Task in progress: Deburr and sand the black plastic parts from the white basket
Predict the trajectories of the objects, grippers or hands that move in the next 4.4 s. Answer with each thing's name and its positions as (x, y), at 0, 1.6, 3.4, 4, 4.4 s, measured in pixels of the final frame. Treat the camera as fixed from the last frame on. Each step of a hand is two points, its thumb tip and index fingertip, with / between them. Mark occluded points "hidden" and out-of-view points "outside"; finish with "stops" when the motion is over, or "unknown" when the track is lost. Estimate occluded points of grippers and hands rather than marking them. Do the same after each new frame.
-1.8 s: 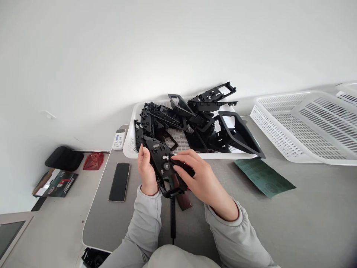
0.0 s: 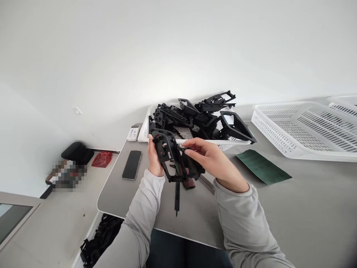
black plastic frame part: (167, 155) (169, 188) (169, 182) (168, 164) (160, 161)
small dark crumpled sandpaper piece: (192, 162) (185, 207) (186, 207) (183, 181) (182, 188)
right hand: (184, 150)/(181, 147) (175, 191)/(176, 189) (180, 190)/(178, 186) (178, 173)/(177, 168) (177, 180)/(173, 179)

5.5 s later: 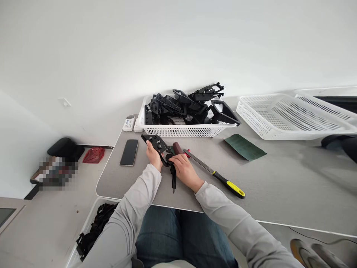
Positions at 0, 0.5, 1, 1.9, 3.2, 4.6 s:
black plastic frame part: (159, 147) (155, 147) (170, 140) (181, 159) (178, 154) (167, 145)
small dark crumpled sandpaper piece: (172, 162) (181, 156) (187, 152) (198, 150) (190, 161) (180, 174)
left hand: (146, 139)/(155, 146) (140, 143)/(151, 145) (167, 141)/(167, 141) (181, 149)/(181, 156) (176, 146)/(174, 151) (162, 138)/(167, 144)
right hand: (175, 162)/(166, 161) (184, 153)/(183, 153) (189, 148)/(189, 148) (194, 147)/(194, 150) (189, 151)/(186, 152) (176, 165)/(175, 167)

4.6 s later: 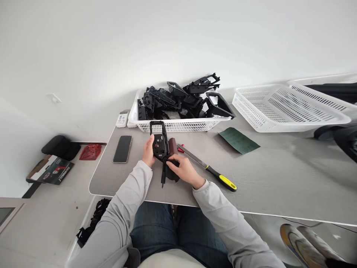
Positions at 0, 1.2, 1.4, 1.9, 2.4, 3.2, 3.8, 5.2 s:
black plastic frame part: (160, 141) (156, 143) (155, 143) (156, 141) (149, 139) (153, 140) stops
small dark crumpled sandpaper piece: (172, 170) (205, 143) stops
black caliper: (163, 171) (163, 171) (163, 171) (169, 159) (170, 150) stops
left hand: (154, 134)/(160, 140) (146, 133)/(152, 135) (145, 133)/(152, 134) (151, 134)/(154, 136) (142, 133)/(146, 133) (146, 134)/(150, 135) stops
right hand: (168, 162)/(168, 163) (171, 159)/(171, 150) (178, 154)/(177, 148) (168, 160)/(170, 158) (172, 154)/(172, 150) (172, 150)/(171, 147) (172, 152)/(172, 148) (173, 153)/(175, 146)

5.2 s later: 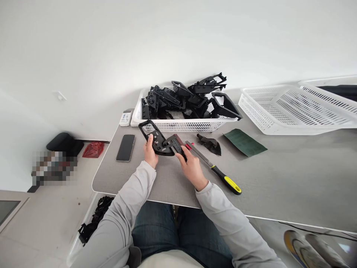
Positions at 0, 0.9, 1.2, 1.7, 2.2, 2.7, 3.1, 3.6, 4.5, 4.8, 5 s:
black plastic frame part: (156, 139) (161, 137) (162, 137) (163, 140) (163, 140) (160, 138) (160, 138) (161, 139) (169, 162) (174, 163) (170, 157)
black caliper: (178, 148) (188, 143) (189, 143) (189, 143) (189, 142) (187, 144) (186, 144) (186, 143) (189, 145) (186, 146) (184, 146)
left hand: (151, 134)/(155, 137) (167, 144)/(163, 139) (170, 145)/(165, 141) (173, 148)/(168, 135) (174, 148)/(169, 136) (168, 143)/(162, 132) (169, 144)/(163, 133) (171, 146)/(167, 136) (167, 143)/(175, 147) (171, 141)/(171, 145) (163, 137)/(162, 142)
right hand: (176, 153)/(178, 146) (184, 147)/(186, 143) (185, 147)/(187, 143) (185, 147)/(188, 143) (186, 147)/(188, 144) (184, 147)/(186, 145) stops

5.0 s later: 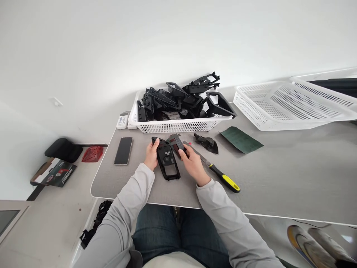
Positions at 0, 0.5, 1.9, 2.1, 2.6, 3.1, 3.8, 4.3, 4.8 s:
black caliper: (181, 147) (178, 149) (177, 149) (178, 150) (182, 148) (178, 162) stops
small red tool: hidden (186, 146) (186, 146) (186, 146) (186, 146) (185, 146) (187, 146) (182, 145) (171, 149)
left hand: (160, 138)/(159, 143) (157, 139)/(157, 144) (156, 139)/(157, 145) (157, 139)/(157, 145) (152, 137)/(153, 143) (155, 136)/(156, 143) (159, 139)/(157, 144) (167, 144)/(161, 141) (167, 145)/(164, 144)
right hand: (179, 150)/(179, 144) (176, 153)/(177, 146) (175, 154)/(176, 149) (176, 154)/(177, 150) (178, 152)/(181, 147) (190, 151)/(187, 143) (190, 148)/(187, 143) (186, 144)/(184, 142) (172, 148)/(170, 144)

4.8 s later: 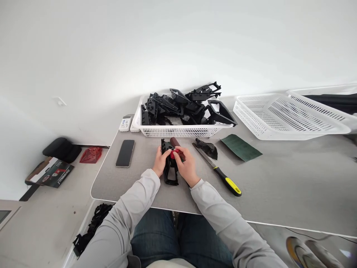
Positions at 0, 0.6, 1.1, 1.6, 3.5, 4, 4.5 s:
black plastic frame part: (170, 162) (169, 164) (169, 162) (148, 183) hidden hidden hidden
small red tool: (175, 153) (175, 154) (184, 157) (192, 160) stops
left hand: (170, 150)/(167, 148) (173, 150)/(167, 149) (174, 155)/(166, 151) (150, 174)/(143, 170) unknown
right hand: (174, 153)/(173, 149) (174, 153)/(170, 152) (176, 157)/(173, 154) (186, 162)/(183, 158) (133, 205)/(133, 203) (141, 193)/(140, 191) (144, 184)/(142, 184)

